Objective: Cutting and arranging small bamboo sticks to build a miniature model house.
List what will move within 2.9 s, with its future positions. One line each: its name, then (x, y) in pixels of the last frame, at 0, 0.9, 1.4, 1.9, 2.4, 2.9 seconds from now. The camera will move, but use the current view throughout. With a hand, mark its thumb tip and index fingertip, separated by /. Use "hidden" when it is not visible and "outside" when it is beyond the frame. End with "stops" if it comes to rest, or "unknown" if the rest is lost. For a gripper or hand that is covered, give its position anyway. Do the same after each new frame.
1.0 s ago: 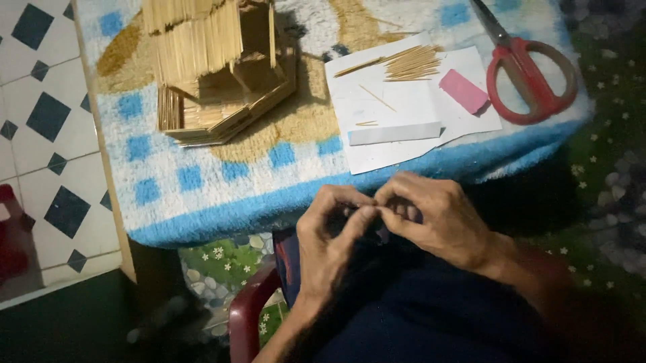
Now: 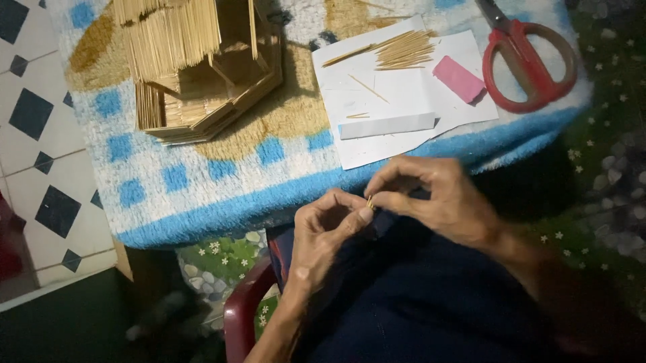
small bundle of short bamboo sticks: (370, 203) (350, 185) (343, 181) (333, 180) (329, 182) (320, 139)
left hand: (370, 211)/(368, 216) (351, 189)/(352, 194) (343, 187)/(344, 189) (333, 188)/(332, 186) (334, 185)/(333, 186) (322, 147)/(325, 151)
right hand: (374, 205)/(369, 197) (374, 107)/(375, 105) (361, 106)/(363, 105) (352, 106)/(362, 114) (347, 112)/(364, 114) (343, 139)/(340, 138)

